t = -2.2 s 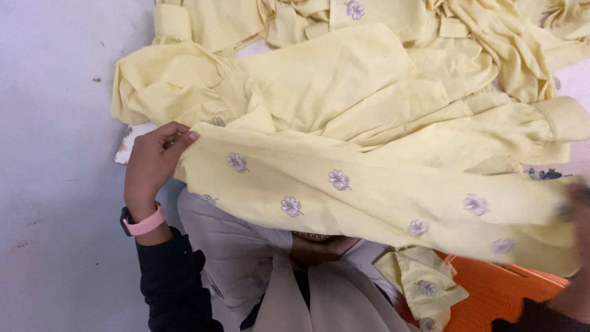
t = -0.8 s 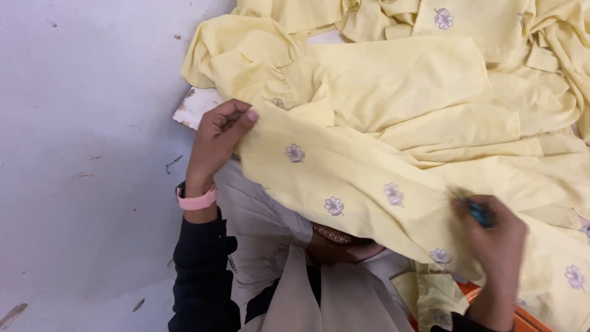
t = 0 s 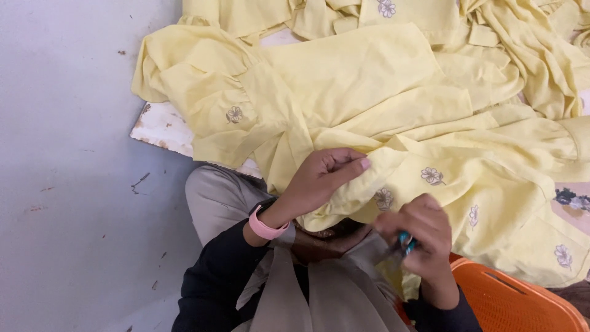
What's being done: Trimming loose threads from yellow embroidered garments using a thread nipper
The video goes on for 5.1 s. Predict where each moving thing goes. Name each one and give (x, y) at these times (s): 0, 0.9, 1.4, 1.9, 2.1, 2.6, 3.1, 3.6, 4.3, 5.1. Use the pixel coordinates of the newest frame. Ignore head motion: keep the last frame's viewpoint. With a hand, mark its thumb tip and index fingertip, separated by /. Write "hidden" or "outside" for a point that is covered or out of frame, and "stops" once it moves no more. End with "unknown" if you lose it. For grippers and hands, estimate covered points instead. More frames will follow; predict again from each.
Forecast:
teal thread nipper: (401, 246) (395, 194) (418, 190) (425, 204) (429, 201) (419, 187) (421, 187) (419, 191) (444, 191) (402, 191)
left hand: (367, 164)/(375, 169) (373, 167)/(381, 169) (374, 173)/(381, 170) (392, 187)/(397, 173) (385, 182)/(391, 172) (369, 169)/(372, 173) (382, 183)/(383, 177) (392, 200)/(396, 185) (298, 130)/(311, 123) (369, 196)/(367, 177)
right hand: (382, 216)/(376, 223) (396, 190)/(399, 190) (402, 184)/(416, 177) (400, 180)/(404, 180) (403, 187)/(410, 191) (402, 185)/(419, 175) (404, 182)/(413, 180) (401, 189)/(418, 177) (411, 182)/(414, 186) (398, 186)/(409, 178)

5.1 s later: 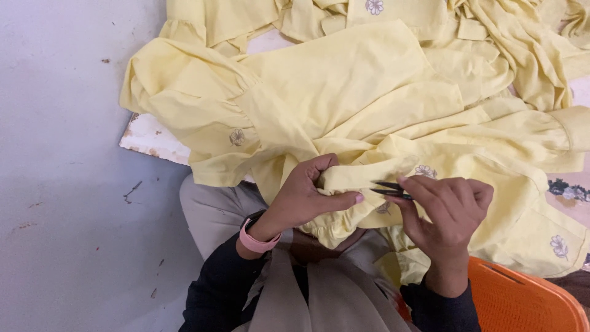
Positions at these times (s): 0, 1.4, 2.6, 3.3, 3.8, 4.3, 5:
yellow embroidered garment: (358, 143) (373, 139) (372, 134) (371, 134) (378, 135) (377, 133) (373, 131)
teal thread nipper: (395, 191) (564, 129) (448, 139) (465, 156) (490, 169) (469, 191) (443, 149)
left hand: (362, 198)/(360, 178) (282, 61)/(261, 34) (357, 107)/(346, 107) (344, 123)/(342, 117) (340, 114)/(351, 129) (379, 128)/(357, 106) (383, 159)/(354, 132)
right hand: (391, 186)/(401, 177) (552, 140)/(561, 114) (422, 125)/(426, 122) (441, 140)/(449, 138) (463, 149)/(468, 150) (438, 177)/(443, 172) (407, 133)/(406, 137)

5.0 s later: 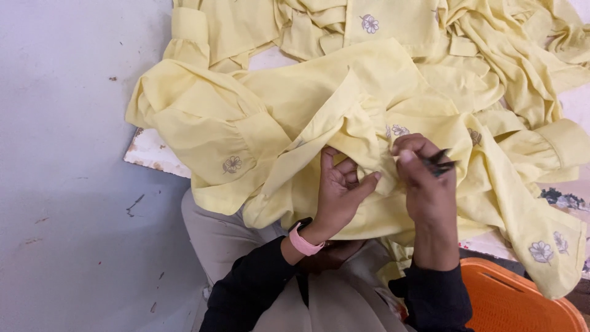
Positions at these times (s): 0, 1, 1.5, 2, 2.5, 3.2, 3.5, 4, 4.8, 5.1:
teal thread nipper: (436, 165) (407, 180) (394, 198) (379, 172) (401, 217) (392, 209) (394, 212) (405, 207) (395, 190) (418, 221)
left hand: (380, 174)/(351, 148) (369, 171)/(342, 156) (362, 165)/(360, 161) (356, 167)/(354, 165) (356, 190)/(348, 155) (369, 185)/(352, 138) (365, 186)/(347, 137) (357, 180)/(346, 133) (361, 185)/(348, 136) (355, 185)/(343, 141)
right hand: (402, 150)/(400, 154) (373, 163)/(380, 155) (366, 182)/(382, 182) (379, 168)/(386, 164) (381, 197)/(383, 190) (377, 187)/(379, 190) (371, 191)/(377, 184) (383, 207)/(400, 193) (394, 187)/(395, 179) (389, 204)/(386, 210)

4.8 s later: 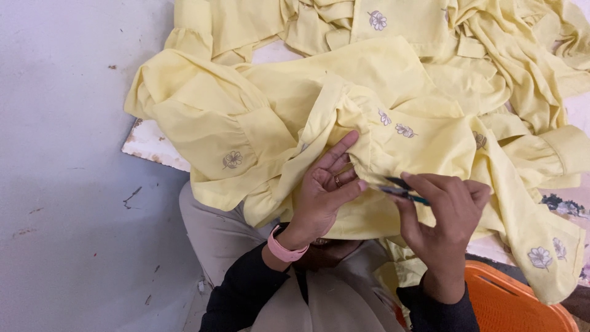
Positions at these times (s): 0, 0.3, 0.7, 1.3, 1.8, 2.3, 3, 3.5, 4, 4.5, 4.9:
teal thread nipper: (401, 190) (423, 222) (399, 211) (397, 216) (414, 195) (399, 192) (414, 196) (416, 225) (410, 230) (398, 183) (421, 179)
left hand: (366, 184)/(355, 133) (359, 183)/(349, 139) (372, 188)/(356, 135) (375, 192)/(354, 132) (367, 182)/(352, 128) (372, 188)/(355, 130) (359, 179)/(351, 140) (372, 187)/(361, 143) (365, 177)/(351, 125) (369, 178)/(359, 132) (351, 162)/(330, 104)
right hand: (400, 187)/(402, 179) (394, 205)/(391, 210) (389, 187)/(387, 188) (382, 189)/(382, 191) (399, 194)/(414, 184) (404, 187)/(403, 186) (389, 170)/(391, 171) (391, 198)/(384, 200) (392, 199)/(387, 201) (415, 184)/(406, 173) (388, 180)/(424, 152)

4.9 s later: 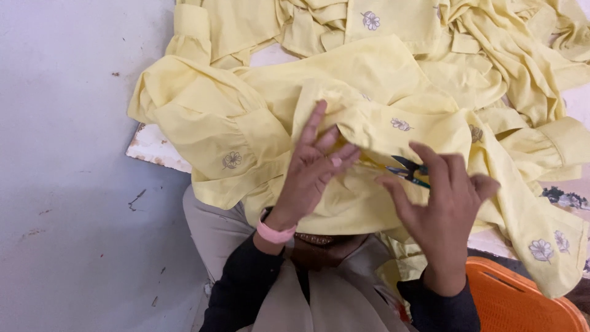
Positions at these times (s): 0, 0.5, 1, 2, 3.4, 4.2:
teal thread nipper: (411, 172) (483, 142) (460, 147) (464, 170) (377, 167) (408, 164)
left hand: (342, 157)/(320, 102) (369, 169)/(363, 139) (360, 137)/(361, 138) (353, 226)/(351, 218) (350, 157)/(342, 159) (356, 258)/(352, 240)
right hand: (379, 174)/(414, 146) (452, 125)/(461, 119) (422, 148)/(462, 130) (443, 159)/(465, 154) (368, 164)/(385, 164) (390, 162)/(410, 148)

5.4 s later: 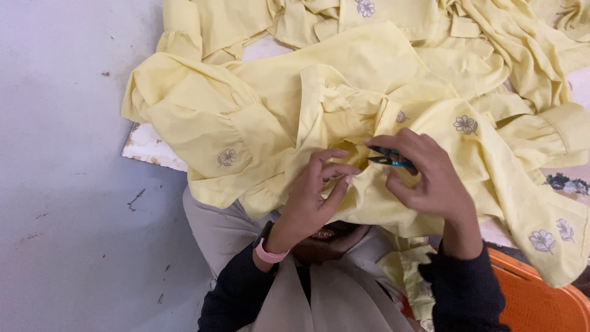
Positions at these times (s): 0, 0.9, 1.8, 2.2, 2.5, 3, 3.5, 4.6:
yellow embroidered garment: (364, 145) (367, 148) (359, 149) (358, 151) (358, 150) (351, 152) (347, 150) (362, 147)
teal thread nipper: (391, 158) (400, 232) (402, 229) (405, 231) (415, 228) (371, 193) (351, 190) (376, 166)
left hand: (348, 180)/(345, 154) (362, 189)/(378, 201) (347, 161)/(328, 148) (327, 137)/(323, 140) (301, 138)/(303, 145) (309, 163)/(311, 176) (311, 172)/(311, 182) (323, 150)/(319, 144)
right hand: (381, 172)/(370, 143) (405, 199)/(411, 213) (401, 234)/(399, 224) (403, 237)/(398, 226) (409, 234)/(402, 221) (349, 198)/(368, 181) (342, 185)/(355, 187) (358, 161)/(378, 159)

